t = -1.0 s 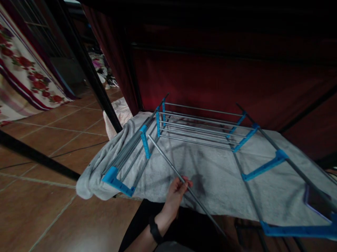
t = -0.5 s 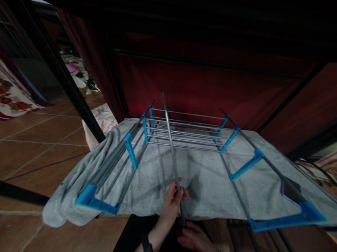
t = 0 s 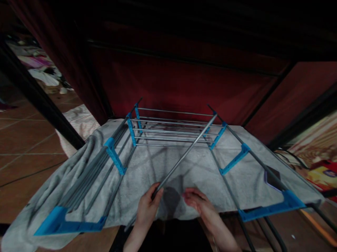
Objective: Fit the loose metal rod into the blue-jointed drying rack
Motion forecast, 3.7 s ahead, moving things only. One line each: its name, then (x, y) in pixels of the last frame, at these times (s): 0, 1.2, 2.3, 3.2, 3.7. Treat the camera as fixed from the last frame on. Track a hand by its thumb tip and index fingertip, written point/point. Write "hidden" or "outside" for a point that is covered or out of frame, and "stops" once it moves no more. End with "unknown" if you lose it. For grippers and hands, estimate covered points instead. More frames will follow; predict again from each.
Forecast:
loose metal rod: (174, 169) (174, 183) (173, 180) (169, 178) (170, 177)
left hand: (164, 190)/(162, 187) (148, 188)/(152, 186) (127, 184)/(122, 180) (129, 180)/(123, 185) (129, 182)/(124, 186)
right hand: (190, 193)/(187, 192) (212, 176)/(213, 176) (214, 178)/(214, 178) (214, 176)/(215, 178) (212, 174)/(214, 177)

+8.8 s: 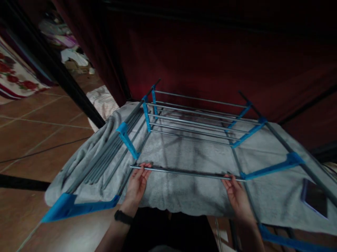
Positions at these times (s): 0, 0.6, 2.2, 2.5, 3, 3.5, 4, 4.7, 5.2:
loose metal rod: (186, 173) (182, 170) (183, 171) (183, 171) (183, 170) (180, 169) (180, 169) (181, 170) (189, 175)
right hand: (232, 177)/(231, 177) (232, 176)/(232, 177) (233, 178)/(232, 178) (234, 178)/(233, 177) (234, 177)/(232, 176) (230, 175)/(229, 177) (230, 175)/(230, 176) (232, 177)/(231, 177) (237, 184)/(238, 184)

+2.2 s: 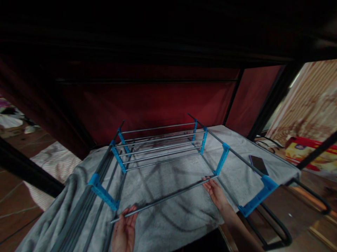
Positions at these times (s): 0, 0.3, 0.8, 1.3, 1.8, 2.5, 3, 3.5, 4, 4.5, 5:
loose metal rod: (170, 196) (170, 196) (170, 195) (167, 196) (166, 196) (168, 197) (176, 198) (177, 198) (178, 199) (177, 199) (180, 199)
right hand: (209, 180)/(209, 180) (210, 180)/(210, 179) (209, 178)/(208, 178) (206, 178)/(207, 180) (206, 178)/(207, 180) (208, 180)/(208, 180) (214, 183)/(215, 183) (217, 183)/(214, 180) (215, 187)/(215, 181) stops

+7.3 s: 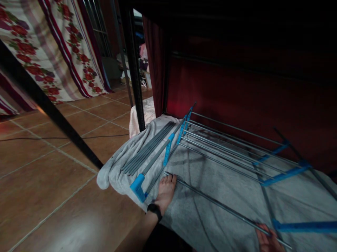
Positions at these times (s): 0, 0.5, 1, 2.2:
loose metal rod: (217, 203) (214, 200) (213, 199) (213, 195)
left hand: (170, 183)/(175, 177) (168, 183)/(174, 176) (168, 180)/(172, 174) (170, 174)/(166, 169)

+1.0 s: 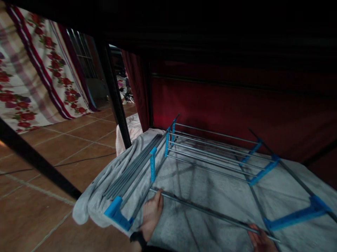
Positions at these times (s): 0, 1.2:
left hand: (158, 198)/(162, 191) (158, 191)/(155, 186)

